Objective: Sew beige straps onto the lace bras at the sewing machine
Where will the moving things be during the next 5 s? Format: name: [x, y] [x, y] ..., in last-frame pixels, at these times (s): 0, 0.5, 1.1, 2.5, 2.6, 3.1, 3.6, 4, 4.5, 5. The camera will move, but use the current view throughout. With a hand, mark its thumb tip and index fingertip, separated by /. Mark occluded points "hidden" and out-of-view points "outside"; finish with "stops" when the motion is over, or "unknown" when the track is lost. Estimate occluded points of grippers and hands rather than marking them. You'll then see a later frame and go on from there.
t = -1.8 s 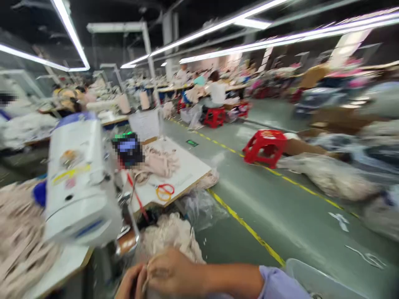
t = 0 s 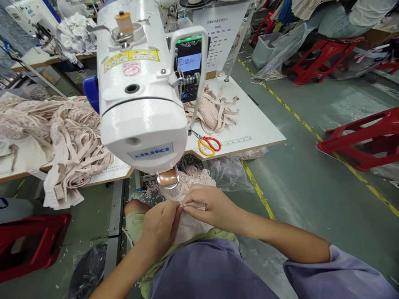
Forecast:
beige lace bra: [189, 224] [190, 203] [181, 200] [192, 191] [191, 192] [189, 192] [192, 220] [166, 232] [173, 227] [182, 225]
left hand: [179, 208]/[179, 213] [158, 192]/[168, 182] [156, 187]/[168, 181] [164, 187]/[168, 177] [163, 188]/[168, 177] [158, 189]/[158, 182] [170, 208]/[173, 216] [140, 213]/[141, 216] [153, 210]/[158, 209] [160, 202]/[161, 212]
right hand: [187, 206]/[184, 208] [174, 175]/[182, 183] [178, 183]/[172, 175] [176, 167]/[167, 161] [175, 169]/[166, 161] [177, 170]/[169, 160] [181, 218]/[188, 224] [150, 199]/[153, 201] [160, 212]/[157, 204] [172, 200]/[168, 199]

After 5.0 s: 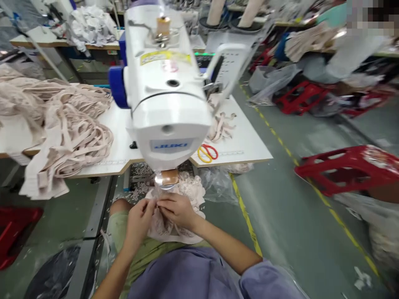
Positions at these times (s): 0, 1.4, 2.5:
beige lace bra: [175, 226] [173, 221] [181, 221]
red and yellow scissors: [206, 152] [190, 218] [208, 155]
left hand: [155, 201]/[155, 211] [158, 198]/[156, 211] [153, 197]/[159, 193]
right hand: [167, 200]/[163, 199] [192, 227]/[186, 212] [207, 156]/[206, 150]

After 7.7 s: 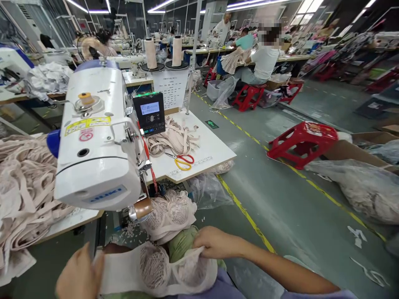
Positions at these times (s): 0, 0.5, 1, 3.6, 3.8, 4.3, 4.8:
beige lace bra: [165, 269] [167, 266] [169, 261] [152, 245] [154, 246] [156, 241] [160, 232]
beige strap: hidden [184, 138] [187, 181] hidden hidden hidden hidden
right hand: [199, 252]/[198, 259] [182, 143]/[184, 146] [182, 187]/[179, 193] unknown

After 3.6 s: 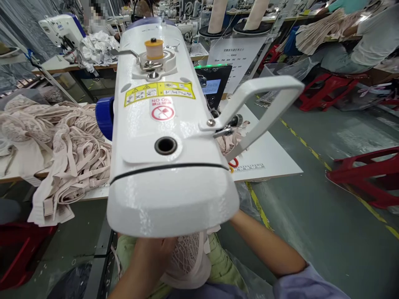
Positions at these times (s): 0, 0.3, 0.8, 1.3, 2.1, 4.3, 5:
beige lace bra: [187, 259] [188, 259] [192, 255] [195, 243] [196, 234] [183, 233] [181, 232]
left hand: [175, 221]/[180, 207] [175, 221]/[180, 207] [176, 219]/[180, 208] [172, 223]/[175, 210] [176, 226]/[179, 213] [149, 208]/[158, 207] [144, 216]/[155, 214]

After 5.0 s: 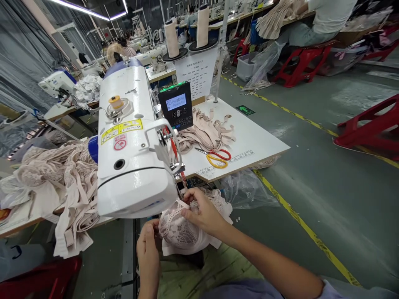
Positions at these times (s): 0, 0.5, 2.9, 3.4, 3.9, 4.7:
beige lace bra: [184, 231] [207, 248] [176, 250] [162, 253] [163, 269] [166, 255]
beige strap: hidden hidden hidden [179, 270] [180, 283] [177, 280]
left hand: [150, 225]/[161, 222] [168, 234]/[182, 235] unknown
right hand: [181, 210]/[184, 200] [193, 225]/[193, 224] [178, 226]/[179, 225] [177, 250]/[179, 249] [185, 260]/[189, 257] [174, 250]/[183, 256]

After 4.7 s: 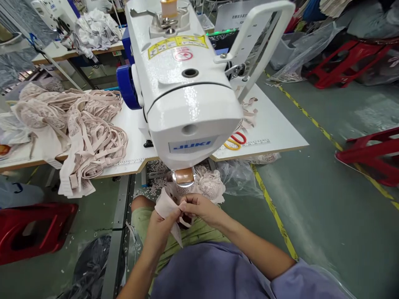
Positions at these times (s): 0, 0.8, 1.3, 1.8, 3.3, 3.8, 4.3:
beige lace bra: [170, 208] [172, 204] [175, 203] [177, 203] [185, 197] [192, 205] [190, 187]
beige strap: [178, 228] [188, 203] [192, 206] [195, 206] [192, 214] [205, 196] hidden
left hand: [179, 208]/[179, 210] [182, 207]/[181, 201] [186, 209]/[186, 210] [187, 206]/[187, 207] [197, 202]/[190, 206] [150, 217]/[159, 184] [178, 193]/[187, 179]
right hand: [179, 205]/[185, 211] [186, 205]/[184, 205] [191, 209]/[188, 209] [192, 207]/[190, 209] [198, 206]/[197, 206] [202, 202]/[195, 201] unknown

